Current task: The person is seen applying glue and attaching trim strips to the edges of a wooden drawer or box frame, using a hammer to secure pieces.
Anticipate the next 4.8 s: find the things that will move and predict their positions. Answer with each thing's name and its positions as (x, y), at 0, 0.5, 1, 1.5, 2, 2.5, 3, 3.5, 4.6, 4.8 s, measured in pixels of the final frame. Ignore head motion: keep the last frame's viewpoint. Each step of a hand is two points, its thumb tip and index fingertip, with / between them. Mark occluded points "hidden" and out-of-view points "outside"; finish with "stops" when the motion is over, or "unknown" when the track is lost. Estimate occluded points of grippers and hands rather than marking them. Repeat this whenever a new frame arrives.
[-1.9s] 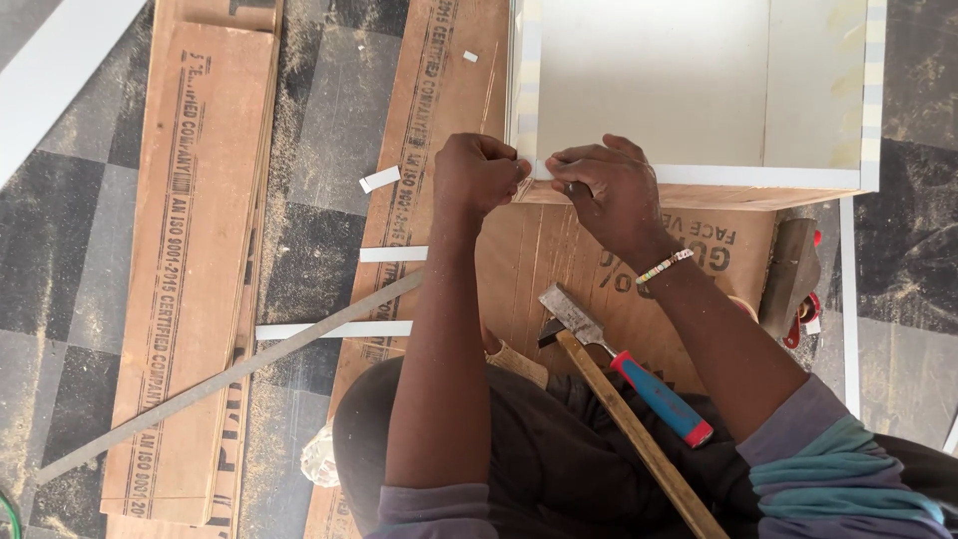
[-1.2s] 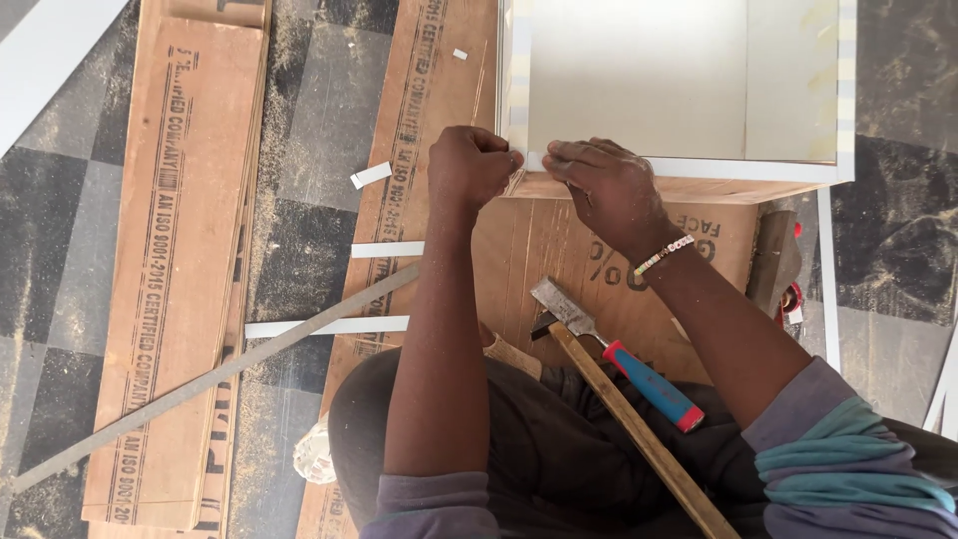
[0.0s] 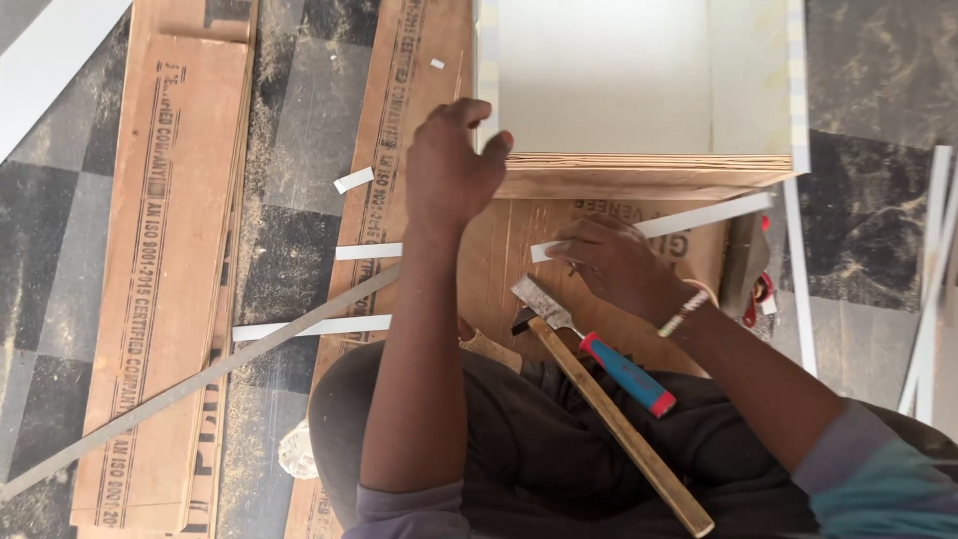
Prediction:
white edge trim strip: (653, 226) (612, 225) (633, 238) (633, 238) (606, 262) (608, 258) (622, 256) stops
chisel with blue and red handle: (591, 343) (591, 343) (592, 311) (547, 204) (495, 184) (521, 209) (494, 221) (513, 238) stops
left hand: (503, 135)/(484, 109) (500, 156)/(487, 133) (584, 277)/(612, 229) (593, 210)/(579, 205) (545, 153)/(526, 172) (574, 189)/(546, 202) (536, 192)/(516, 204) (535, 216)/(526, 231) stops
right hand: (572, 262)/(552, 253) (549, 274)/(544, 261) (630, 346)/(617, 301) (603, 289)/(589, 267) (564, 284)/(559, 272) (553, 276)/(548, 260) (586, 295)/(587, 272) (591, 432)/(583, 375) (599, 438)/(582, 380) (598, 441)/(581, 382)

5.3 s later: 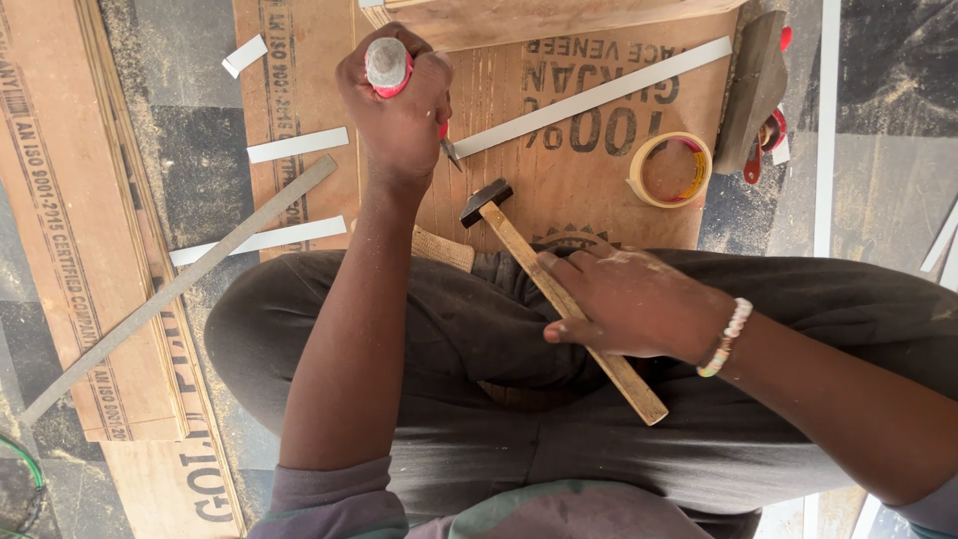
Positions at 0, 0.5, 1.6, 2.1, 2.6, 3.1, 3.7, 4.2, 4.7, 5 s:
white edge trim strip: (593, 97) (593, 97) (593, 97) (593, 97) (593, 97) (593, 97) (593, 97) (593, 97) (617, 90) (590, 94)
chisel with blue and red handle: (415, 102) (418, 109) (421, 114) (419, 116) (419, 112) (415, 117) (424, 88) (550, 225) (557, 242) (552, 243)
wooden-handled hammer: (567, 307) (637, 230) (571, 165) (576, 158) (577, 146) (649, 110) (605, 275) (566, 328) stops
left hand: (438, 59)/(433, 79) (438, 71)/(433, 90) (440, 75)/(439, 90) (441, 76)/(434, 96) (440, 69)/(434, 92) (434, 78)/(427, 90) (495, 78)/(473, 73) (629, 297)/(633, 262) (647, 333)/(614, 267) (630, 287)/(603, 239)
right hand: (554, 333)/(544, 260) (617, 243)/(590, 181) (588, 250)/(587, 151) (589, 238)/(585, 146) (583, 239)/(595, 105) (638, 202)/(637, 86) (575, 276)/(557, 211) (677, 256)/(685, 266) (608, 128)/(595, 90) (580, 103)/(567, 86)

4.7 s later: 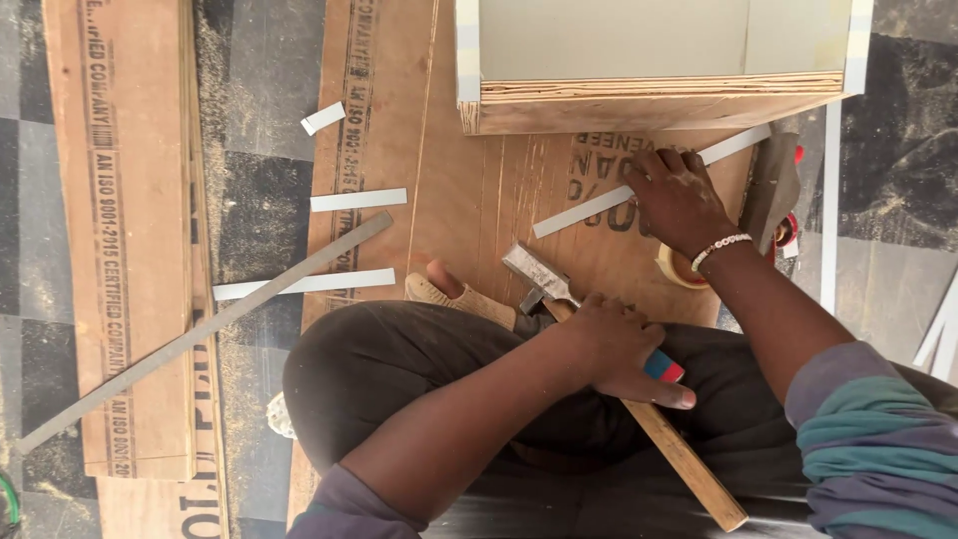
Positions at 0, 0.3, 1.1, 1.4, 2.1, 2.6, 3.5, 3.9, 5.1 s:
white edge trim strip: (653, 181) (636, 188) (688, 199) (717, 203) (669, 223) (724, 143) (646, 105) (649, 78) (660, 95)
chisel with blue and red handle: (594, 314) (594, 316) (588, 334) stops
left hand: (688, 407)/(645, 339) (670, 361)/(638, 313) (460, 126)/(504, 125) (491, 169)/(511, 140) (524, 138)/(511, 109) (507, 121)/(492, 86) (474, 141)/(475, 87) (462, 140)/(467, 99) (455, 139)/(466, 105)
right hand: (635, 209)/(624, 176) (615, 189)/(604, 174) (681, 182)/(665, 129) (682, 183)/(668, 133) (658, 174)/(628, 203) (655, 152)/(615, 117) (605, 128)/(579, 90) (596, 118)/(574, 86) (803, 111)/(805, 86)

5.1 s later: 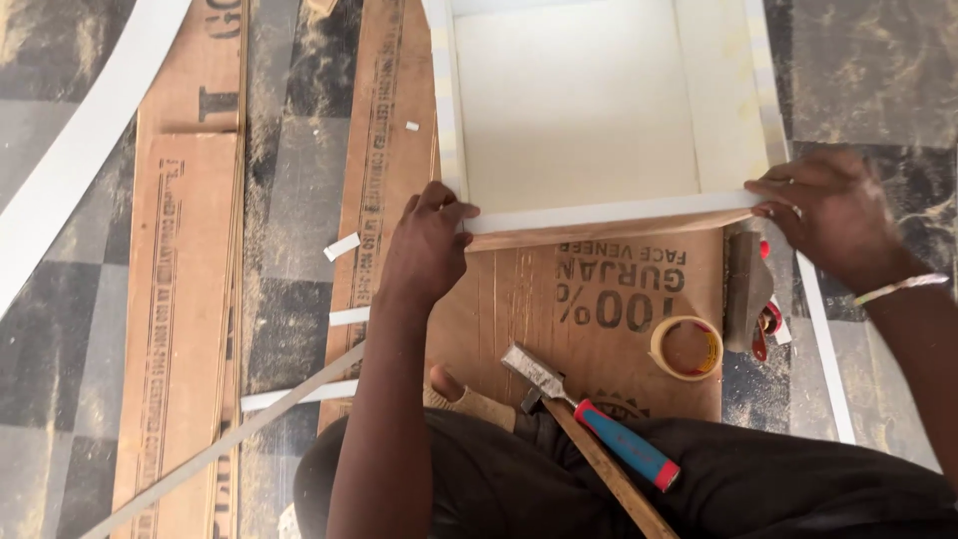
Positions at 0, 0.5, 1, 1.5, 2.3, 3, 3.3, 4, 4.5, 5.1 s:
white edge trim strip: (617, 211) (606, 210) (589, 212) (590, 213) (598, 213) (594, 214) (597, 214) (612, 211) stops
left hand: (462, 240)/(471, 214) (451, 239)/(457, 215) (445, 244)/(447, 218) (443, 247)/(446, 223) (446, 247)/(449, 221) (598, 263)/(610, 194) (538, 267)/(515, 205) (493, 238)/(494, 207) (538, 266)/(541, 220) (546, 287)/(553, 216)
right hand: (755, 218)/(753, 199) (756, 217)/(752, 188) (736, 214)/(731, 188) (741, 215)/(742, 188) (736, 222)/(741, 189) (718, 217)/(728, 192) (724, 215)/(732, 196) (721, 211)/(720, 196) (726, 212)/(720, 194) (616, 263)/(591, 211)

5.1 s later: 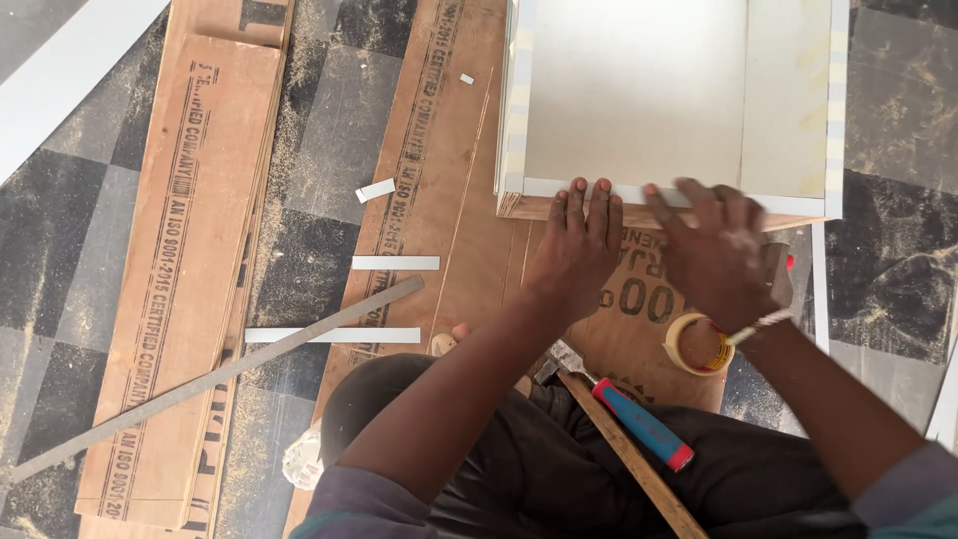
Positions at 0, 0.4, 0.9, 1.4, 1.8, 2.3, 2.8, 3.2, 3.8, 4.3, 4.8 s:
left hand: (591, 263)/(614, 193) (513, 171)/(489, 158) (521, 181)/(501, 175) (525, 177)/(503, 172) (525, 178)/(506, 174) (527, 177)/(506, 172) (525, 176)/(505, 171) (525, 177)/(507, 171) (530, 170)/(505, 171) (521, 180)/(504, 172) (591, 256)/(622, 184)
right hand: (661, 251)/(647, 195) (638, 229)/(634, 191) (580, 215)/(568, 178) (547, 209)/(530, 179) (540, 189)/(535, 172) (538, 191)/(535, 170) (540, 192)/(536, 168) (537, 191)/(538, 171) (537, 204)/(538, 172) (737, 234)/(727, 203) (770, 250)/(766, 211)

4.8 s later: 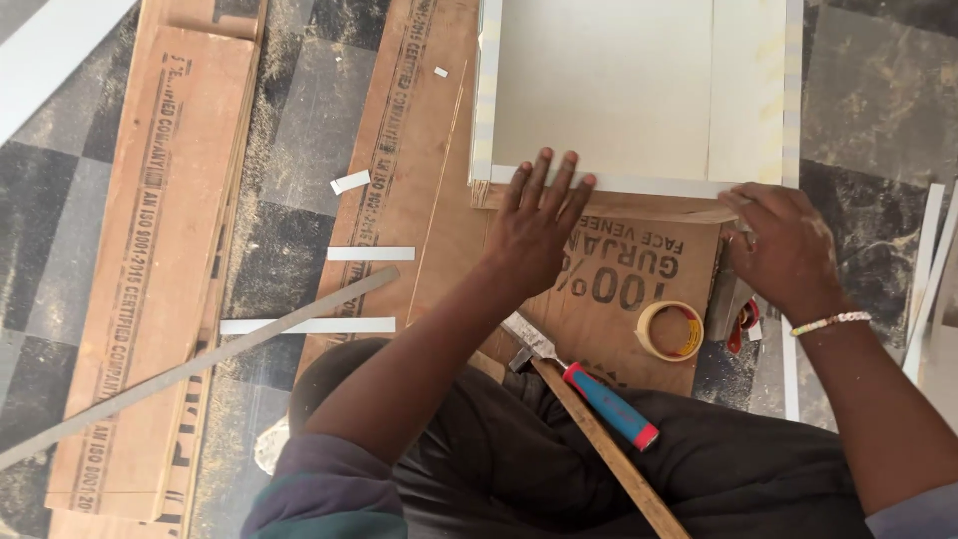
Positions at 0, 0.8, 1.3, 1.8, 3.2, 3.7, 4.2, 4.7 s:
white edge trim strip: (638, 184) (644, 196) (647, 213) (660, 211) (670, 233) (672, 221) (663, 218) (700, 192)
left hand: (559, 247)/(586, 175) (547, 207)/(555, 184) (544, 248)/(548, 221) (504, 218)/(502, 218) (493, 241)/(492, 198) (497, 216)/(480, 195) (516, 234)/(507, 214) (543, 243)/(531, 237)
right hand: (730, 236)/(725, 198) (761, 210)/(757, 202) (761, 216)/(760, 206) (768, 214)/(766, 197) (798, 236)/(800, 220) (832, 226)/(820, 222) (791, 224)/(791, 208) (792, 237)/(792, 206)

